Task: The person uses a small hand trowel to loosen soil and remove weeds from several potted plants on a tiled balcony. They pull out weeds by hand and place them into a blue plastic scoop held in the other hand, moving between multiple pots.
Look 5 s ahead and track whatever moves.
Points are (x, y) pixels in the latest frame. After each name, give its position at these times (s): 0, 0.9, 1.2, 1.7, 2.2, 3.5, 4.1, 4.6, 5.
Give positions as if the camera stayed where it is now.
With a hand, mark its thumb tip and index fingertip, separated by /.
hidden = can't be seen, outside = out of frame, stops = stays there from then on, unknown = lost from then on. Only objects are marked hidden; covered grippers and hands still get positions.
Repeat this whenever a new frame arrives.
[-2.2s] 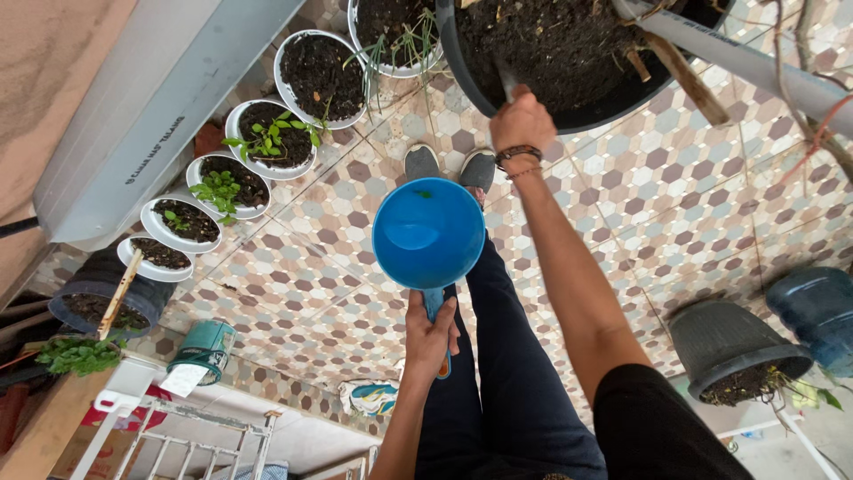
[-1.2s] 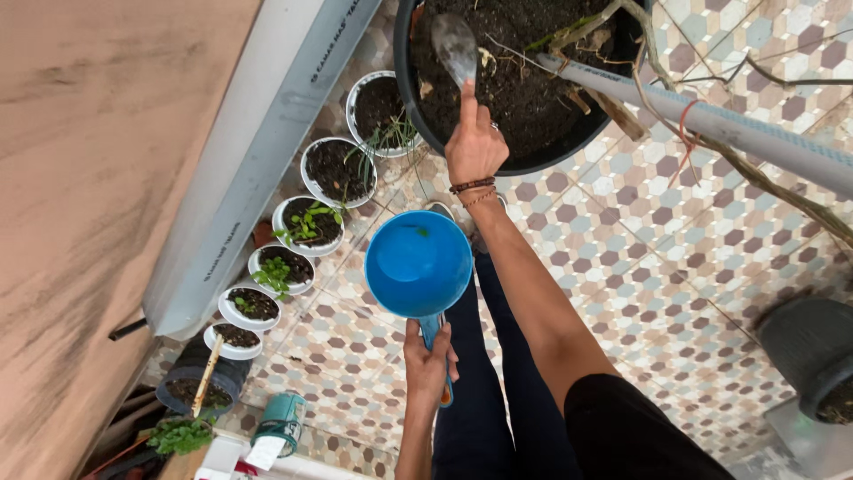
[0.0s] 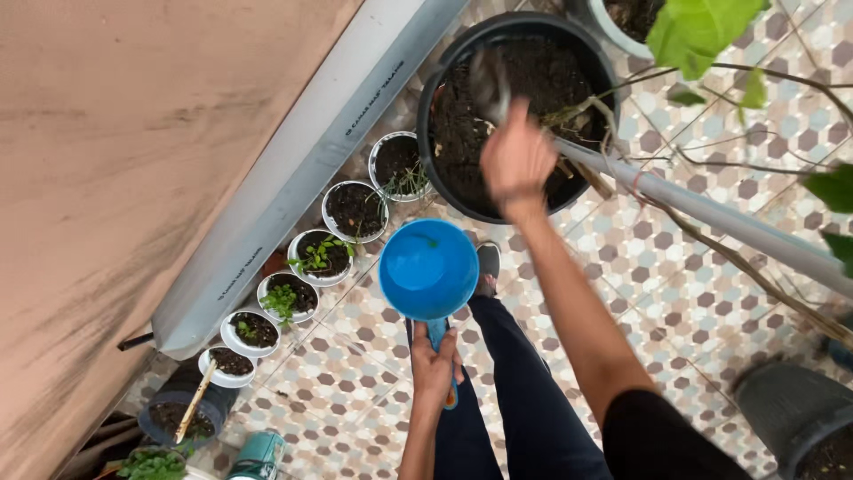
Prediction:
blue plastic scoop: (429, 272) (389, 244) (396, 246) (395, 244) (401, 253) (401, 266) (406, 270) (406, 263) (410, 257)
small metal hand trowel: (493, 91) hidden hidden (566, 60) (513, 55) (504, 119) (550, 79) (525, 95) (505, 107)
left hand: (453, 330)/(442, 308) (402, 292)/(392, 276) (408, 294)/(400, 279) (409, 293)/(400, 277) (413, 301)/(406, 289) (412, 312)/(406, 299) (417, 315)/(408, 302) (416, 307)/(408, 291) (417, 307)/(410, 293)
right hand: (507, 131)/(520, 113) (576, 66)/(576, 76) (525, 62)/(529, 60) (570, 79)/(581, 79) (522, 73)/(532, 66) (524, 126)/(528, 134) (559, 92)/(566, 86) (506, 88)/(515, 83) (516, 141)/(523, 114)

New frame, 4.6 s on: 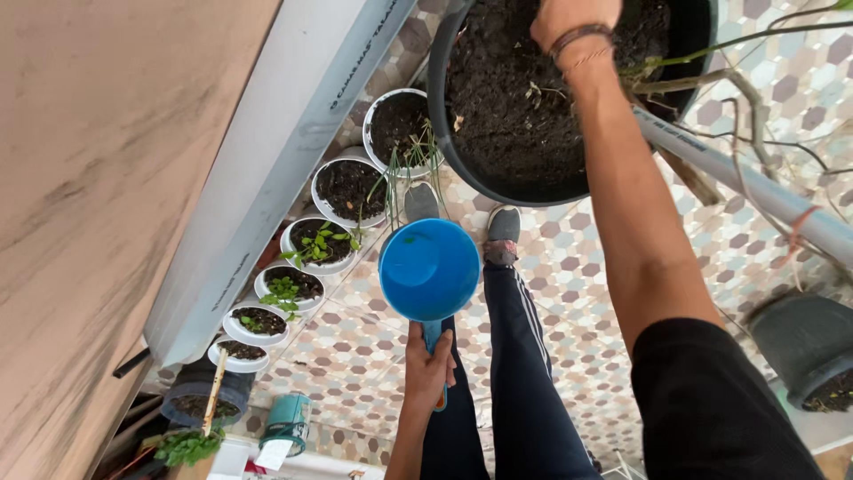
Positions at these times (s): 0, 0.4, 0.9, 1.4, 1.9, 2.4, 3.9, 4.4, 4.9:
blue plastic scoop: (429, 273) (434, 270) (447, 276) (445, 287) (447, 289) stops
small metal hand trowel: (583, 37) (553, 59) (556, 173) (559, 165) (562, 157) (481, 156) (474, 113) (461, 129) (516, 99)
left hand: (448, 330)/(434, 306) (451, 333)/(439, 311) (464, 341)/(453, 320) (463, 347)/(451, 327) (465, 351)/(453, 330) (466, 350)/(450, 324) (470, 352)/(457, 331) stops
right hand: (544, 14)/(556, 6) (567, 109)/(580, 70) (563, 209)/(578, 191) (617, 157)/(641, 132) (570, 176)/(572, 176) (498, 161)/(504, 159) (493, 134)/(487, 136) (479, 143)/(476, 154) (529, 129)/(517, 138)

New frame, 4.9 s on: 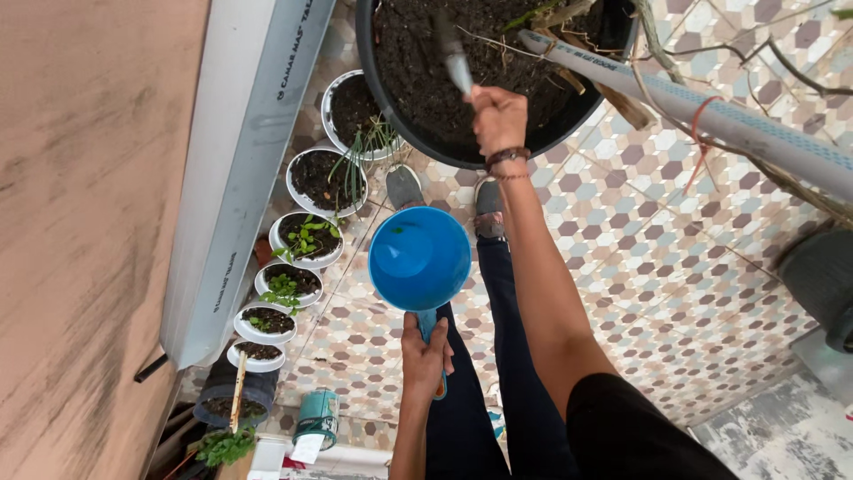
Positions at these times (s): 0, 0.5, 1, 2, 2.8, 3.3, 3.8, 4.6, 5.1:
blue plastic scoop: (420, 261) (416, 255) (424, 259) (449, 285) (445, 292) (459, 285) (451, 284) (440, 282) (429, 316)
small metal hand trowel: (456, 61) (492, 45) (481, 120) (530, 132) (559, 110) (578, 95) (537, 122) (524, 125) (522, 143)
left hand: (443, 320)/(435, 303) (441, 316)/(433, 301) (449, 315)/(442, 304) (482, 335)/(473, 319) (476, 342)/(466, 327) (486, 337)/(480, 326) (480, 337)/(467, 317) (474, 338)/(459, 318) (470, 375)/(459, 358)
right hand: (474, 89)/(465, 101) (500, 88)/(483, 98) (504, 119)/(510, 123) (552, 137)/(562, 138) (632, 99)/(631, 70) (603, 125)/(601, 111) (563, 145)/(560, 159) (546, 145)/(543, 167) (547, 175)/(555, 179)

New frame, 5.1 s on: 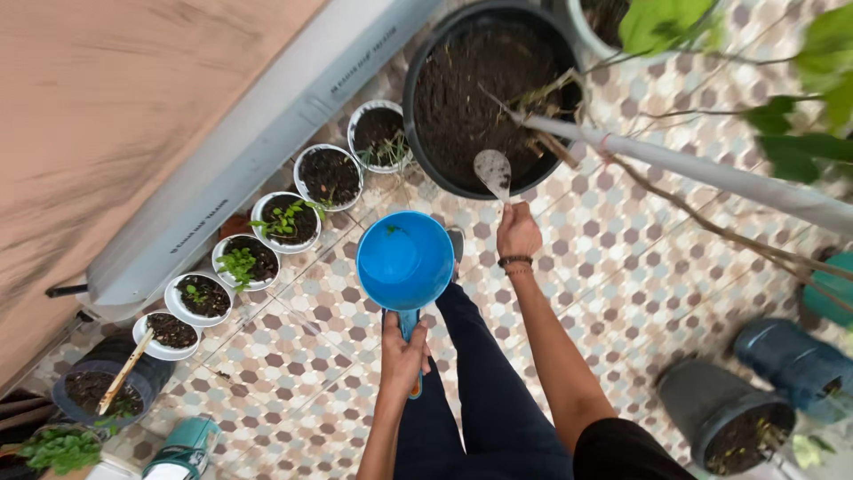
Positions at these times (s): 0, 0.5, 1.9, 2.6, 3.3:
blue plastic scoop: (405, 264) (410, 326) (322, 436) (311, 378) (372, 295)
small metal hand trowel: (496, 179) (532, 203) (533, 348) (498, 225) (478, 172)
left hand: (425, 320)/(417, 308) (440, 395)/(419, 370) outside (367, 433)/(361, 425) (378, 334)/(365, 315)
right hand: (508, 205)/(512, 211) (555, 248)/(548, 255) (539, 379)/(527, 376) (515, 247)/(511, 250) (487, 196)/(486, 198)

